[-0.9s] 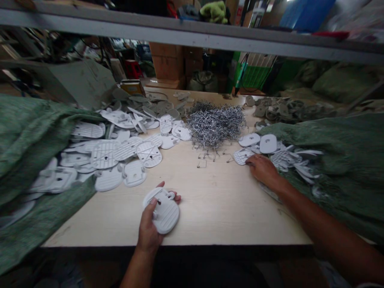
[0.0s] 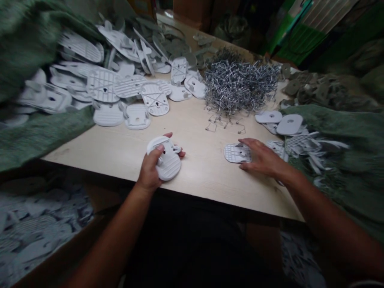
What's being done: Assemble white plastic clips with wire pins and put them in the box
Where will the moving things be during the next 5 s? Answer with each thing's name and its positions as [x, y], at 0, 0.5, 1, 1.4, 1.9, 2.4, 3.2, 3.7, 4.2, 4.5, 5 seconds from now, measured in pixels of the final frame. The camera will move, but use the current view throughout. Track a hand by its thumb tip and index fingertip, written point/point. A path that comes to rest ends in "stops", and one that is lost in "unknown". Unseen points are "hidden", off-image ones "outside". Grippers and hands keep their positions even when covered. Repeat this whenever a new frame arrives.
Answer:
white plastic clip half with hinge tabs: [164, 158] [167, 158] [165, 161] [165, 160] [166, 160] [166, 166] [159, 159] [156, 160] stops
white oval plastic clip half: [238, 153] [237, 161] [202, 148] [196, 152] [185, 155] [179, 161] [169, 156] [174, 158] [175, 160] [176, 160] [170, 159]
left hand: [164, 145]/[172, 135] [161, 142]/[173, 136] [153, 142]/[169, 136] [153, 143]/[167, 135] [168, 149]/[170, 137] [153, 148]/[170, 142] [144, 145]/[159, 138] [142, 145]/[156, 139] [143, 150]/[156, 141] [144, 149]/[160, 140] [145, 147]/[160, 140]
right hand: [243, 163]/[240, 142] [239, 165]/[233, 154] [195, 161]/[200, 130] [194, 162]/[193, 140] [182, 177]/[184, 142] [177, 188]/[180, 143] [167, 186]/[169, 137] [164, 184]/[172, 138] [166, 191]/[169, 141] [166, 192]/[169, 142] [162, 189]/[163, 139]

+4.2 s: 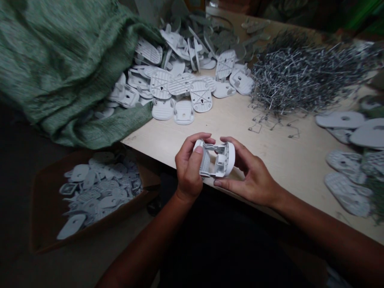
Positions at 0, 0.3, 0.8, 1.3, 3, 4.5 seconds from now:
white plastic clip half with hinge tabs: [204, 158] [207, 158] [206, 158] [202, 155] [218, 150] [218, 150]
white oval plastic clip half: [227, 159] [228, 159] [223, 157] [215, 151] [220, 137] [220, 137]
left hand: [201, 146]/[210, 137] [201, 144]/[213, 137] [202, 143]/[214, 137] [207, 146]/[202, 134] [216, 163]/[209, 171] [210, 158]/[206, 157]
right hand: [216, 187]/[220, 138] [215, 187]/[221, 140] [212, 184]/[217, 137] [221, 164]/[211, 135] [235, 157]/[226, 161] [219, 158]/[222, 160]

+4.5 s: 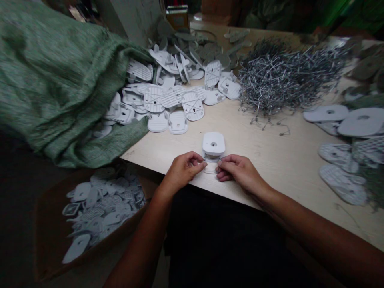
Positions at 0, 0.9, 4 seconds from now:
bent wire pin: [211, 169] [215, 157] hidden
left hand: [207, 164]/[204, 163] [204, 153]/[210, 145] [110, 88]/[113, 93]
right hand: [215, 163]/[219, 164] [225, 155]/[229, 148] unknown

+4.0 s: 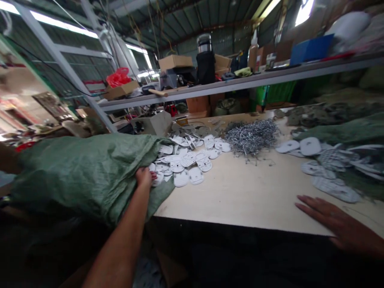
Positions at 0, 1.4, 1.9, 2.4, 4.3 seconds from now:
white plastic clip half with hinge tabs: hidden [193, 140] [202, 137] [229, 156] [250, 158]
left hand: [153, 163]/[153, 165] [191, 149]/[191, 143] [193, 148]/[191, 145] [214, 175]/[216, 164] unknown

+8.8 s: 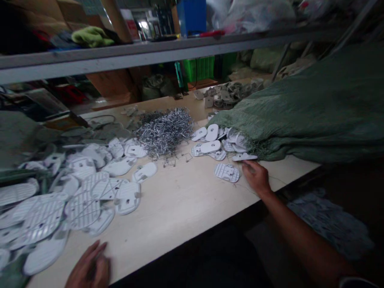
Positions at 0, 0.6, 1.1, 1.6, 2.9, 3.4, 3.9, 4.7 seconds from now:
white plastic clip half with hinge tabs: [128, 198] [128, 198] [128, 198] [128, 198] [120, 238] [118, 256] [149, 215] [129, 244]
bent wire pin: hidden [167, 163] [166, 167] [163, 176] hidden hidden hidden hidden
right hand: [243, 165]/[239, 161] [214, 168]/[213, 163] [168, 176]/[164, 168] [168, 183]/[163, 181] [148, 194]/[143, 177] [136, 216]/[137, 201] [160, 216]/[160, 215] [227, 179]/[228, 165]

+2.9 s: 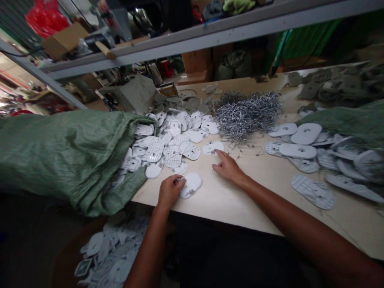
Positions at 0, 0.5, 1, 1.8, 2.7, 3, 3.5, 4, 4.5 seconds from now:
white plastic clip half with hinge tabs: [190, 185] [192, 196] [221, 184] [206, 195] [210, 197] [204, 197] [209, 195] [211, 193] [213, 194]
white oval plastic clip half: [313, 192] [313, 192] [313, 192] [312, 188] [250, 177] [247, 180] [245, 181] [234, 190] [231, 193]
left hand: [184, 180]/[183, 179] [188, 189]/[187, 186] [204, 182]/[205, 171] [200, 180]/[208, 178] [202, 177]/[213, 174] [194, 178]/[208, 176] [200, 175]/[213, 175] [201, 174]/[212, 173] [203, 175]/[214, 174]
right hand: [215, 166]/[214, 150] [206, 177]/[206, 166] [230, 190]/[226, 188] [309, 196]/[316, 181] [243, 185]/[245, 164] [244, 194]/[245, 170] [247, 195]/[242, 169] [234, 202]/[226, 177] [230, 206]/[228, 178]

